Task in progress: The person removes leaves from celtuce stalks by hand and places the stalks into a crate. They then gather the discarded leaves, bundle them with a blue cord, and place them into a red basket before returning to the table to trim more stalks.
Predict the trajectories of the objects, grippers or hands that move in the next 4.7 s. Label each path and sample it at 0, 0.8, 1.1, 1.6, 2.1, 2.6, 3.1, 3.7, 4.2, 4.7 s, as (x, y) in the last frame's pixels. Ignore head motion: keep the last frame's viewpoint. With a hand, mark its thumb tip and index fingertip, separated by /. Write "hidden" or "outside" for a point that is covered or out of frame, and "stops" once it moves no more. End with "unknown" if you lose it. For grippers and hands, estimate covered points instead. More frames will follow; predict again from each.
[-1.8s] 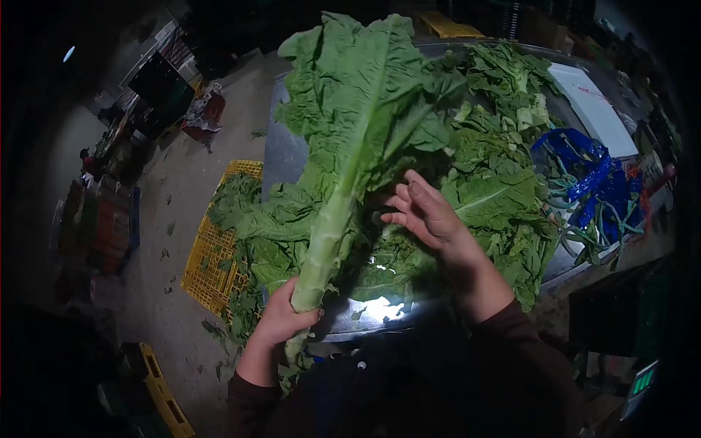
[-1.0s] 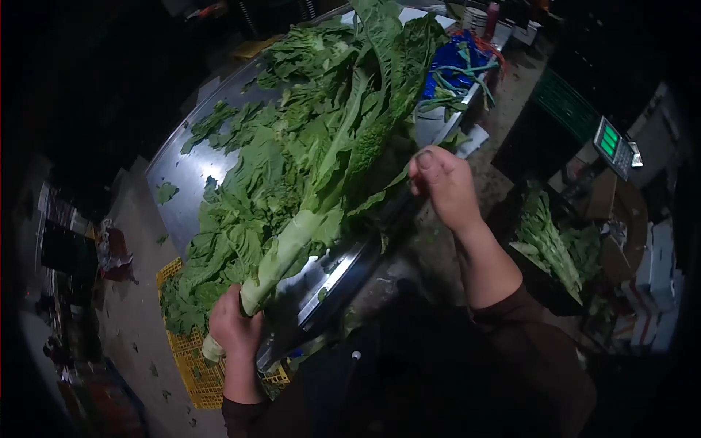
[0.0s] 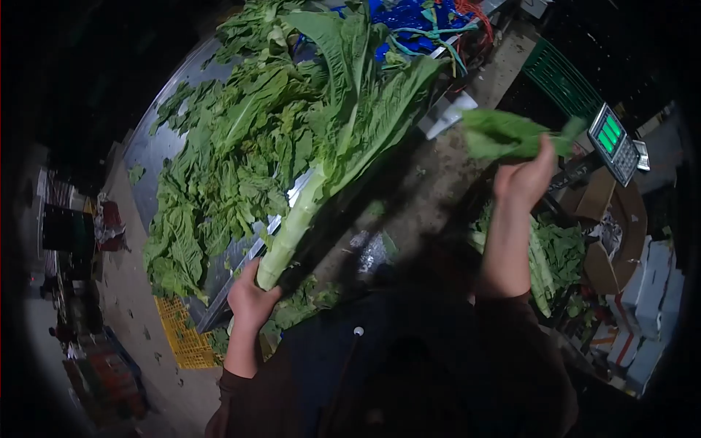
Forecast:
long celtuce stalk with leafy top: (321, 181) (394, 288) (446, 321) (544, 276) (544, 251) (542, 247) (549, 255) (542, 244) (548, 243) (548, 243)
left hand: (276, 287)/(261, 261) (293, 281)/(307, 267) (360, 277)/(376, 270) (493, 247)/(501, 241) (499, 242)/(508, 232) (497, 231)/(508, 221) (502, 251)/(504, 238) (488, 243)/(491, 226) (483, 244)/(485, 228) (493, 247)/(492, 228)
right hand: (539, 135)/(527, 124) (395, 307)/(391, 278) (445, 338)/(451, 312) (542, 288)/(550, 271) (544, 261)/(549, 244) (539, 257)/(541, 240) (555, 268)/(555, 251) (545, 254)/(547, 238) (550, 249)/(560, 233) (551, 251)/(563, 238)

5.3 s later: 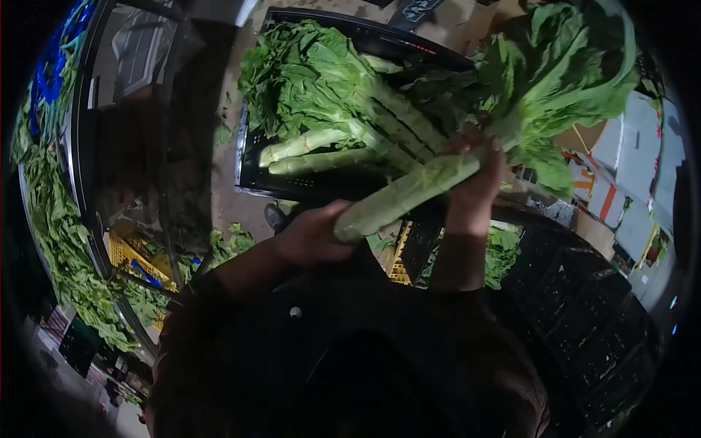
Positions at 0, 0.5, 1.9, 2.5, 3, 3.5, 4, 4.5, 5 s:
long celtuce stalk with leafy top: (482, 157) (516, 197) (364, 110) (370, 104) (376, 99) (437, 75) (432, 137) (396, 118) (398, 114)
left hand: (353, 252)/(362, 212) (258, 124)/(277, 94) (220, 80)/(222, 78) (225, 72)/(226, 70) (234, 77)/(219, 76) (331, 187)/(324, 147) (286, 199)/(293, 159) (287, 172)/(291, 142) (287, 152)/(295, 131)
right hand: (499, 149)/(484, 120) (495, 188)/(501, 182) (383, 132)/(380, 106) (391, 125)/(386, 108) (377, 115)/(389, 87) (409, 72)/(430, 46) (420, 140)/(421, 122) (393, 118)/(397, 124) (388, 109)/(392, 114)

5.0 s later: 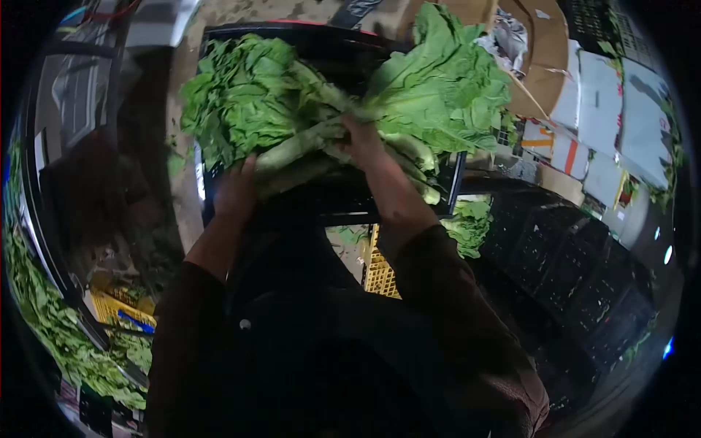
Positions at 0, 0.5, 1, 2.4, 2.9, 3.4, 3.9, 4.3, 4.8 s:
long celtuce stalk with leafy top: (356, 118) (379, 113) (379, 112) (357, 127) (318, 185) (125, 232) hidden hidden hidden
large heap of loose celtuce leaves: (55, 323) (55, 323) (55, 323) (55, 323) (55, 323) (55, 323) (55, 323) (55, 323) (71, 348)
left hand: (250, 180)/(253, 156) (253, 186)/(252, 155) (258, 192)/(250, 161) (222, 212)/(222, 181) (208, 280)/(204, 256) (202, 375)/(172, 348) (117, 395)/(94, 381) (128, 402)/(121, 401) (113, 399)/(115, 409)
right hand: (345, 114)/(348, 117) (419, 78)/(432, 54) (417, 85)/(437, 59) (393, 102)/(398, 82) (378, 166)/(381, 142) (228, 331)/(200, 294) (65, 375)/(51, 345) unknown

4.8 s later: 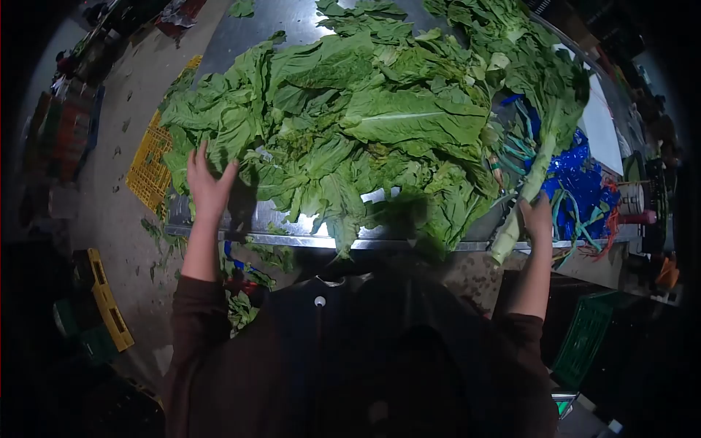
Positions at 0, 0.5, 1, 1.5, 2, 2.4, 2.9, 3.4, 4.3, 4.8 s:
large heap of loose celtuce leaves: (334, 131) (349, 124) (360, 122) (341, 114) (326, 112) (330, 101) (335, 66) (156, 187) (188, 367) (218, 365)
left hand: (232, 164)/(203, 143) (261, 98)/(249, 100) (275, 124)/(253, 120) (261, 111)/(240, 111) (265, 110)/(276, 117) (297, 78)/(310, 80) (178, 59)/(196, 46) (98, 276)/(93, 257) (186, 384)/(191, 373) (229, 359)/(230, 363)
right hand: (524, 196)/(539, 188) (414, 109)/(447, 84) (330, 109)/(343, 79) (427, 86)/(456, 80) (378, 73)/(402, 64) (344, 61)/(365, 48) (436, 71)/(432, 51) (234, 161)/(219, 136) (180, 353)/(171, 353) (216, 356)/(210, 358)

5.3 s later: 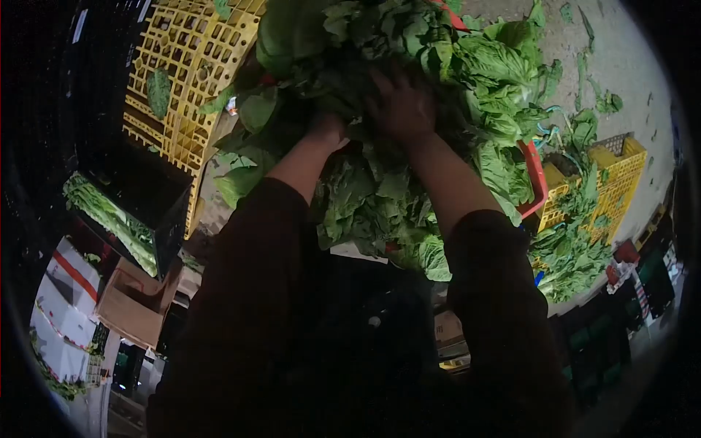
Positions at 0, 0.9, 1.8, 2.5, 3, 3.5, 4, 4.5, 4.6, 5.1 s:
large heap of loose celtuce leaves: (378, 109) (447, 164) (444, 159) stops
small bunch of loose celtuce leaves: (575, 197) (575, 197) (575, 197) (575, 197) (575, 197) (575, 197) (575, 197) (571, 213) (561, 208) (567, 219)
left hand: (353, 130)/(350, 109) (340, 175)/(332, 158) (369, 272)/(346, 242) (387, 373)/(375, 349) (458, 390)/(457, 369) (533, 365)/(537, 342) (617, 277)/(627, 255) (589, 217)/(603, 210) (579, 207)/(593, 206) (592, 217)/(594, 204)
right hand: (373, 100)/(376, 68) (450, 207)/(474, 195) (461, 317)/(470, 306) (496, 414)/(512, 416) (508, 415)/(515, 411) (507, 419)/(517, 412) (546, 355)/(553, 340) (565, 253)/(576, 253) (556, 245)/(569, 245) (563, 263)/(564, 264)

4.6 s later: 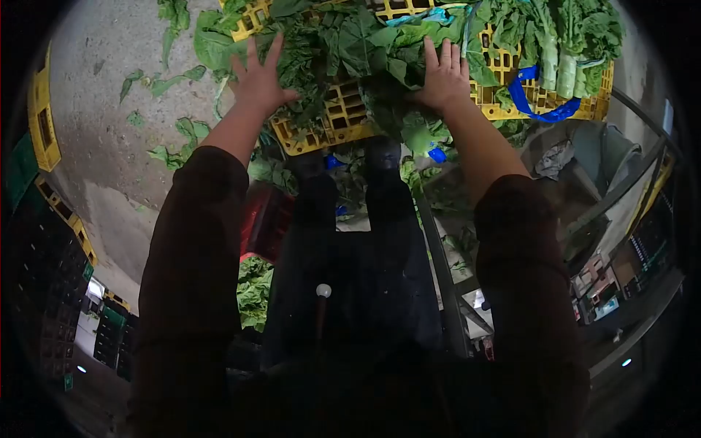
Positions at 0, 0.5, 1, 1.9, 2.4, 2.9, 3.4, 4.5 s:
small bunch of loose celtuce leaves: (350, 55) (366, 48) (282, 104) (185, 290) (203, 311) (223, 245) (223, 333) hidden
teal cord: (429, 18) (441, 47) (396, 19) (494, 27) (469, 60) (265, 227) (349, 141) (164, 125)
left hand: (289, 91)/(281, 38) (281, 75)/(263, 62) (326, 100)/(334, 96) (175, 302)/(183, 294) (188, 323)/(196, 311) (207, 281)/(211, 268) (215, 337)/(230, 338) (144, 167)/(118, 161)
right hand: (413, 90)/(430, 38) (471, 70)/(480, 56) (331, 136)/(337, 79) (562, 72)/(564, 71) (512, 112)/(519, 83) (298, 199)/(282, 181) (429, 126)/(435, 116) (465, 106)/(486, 81)

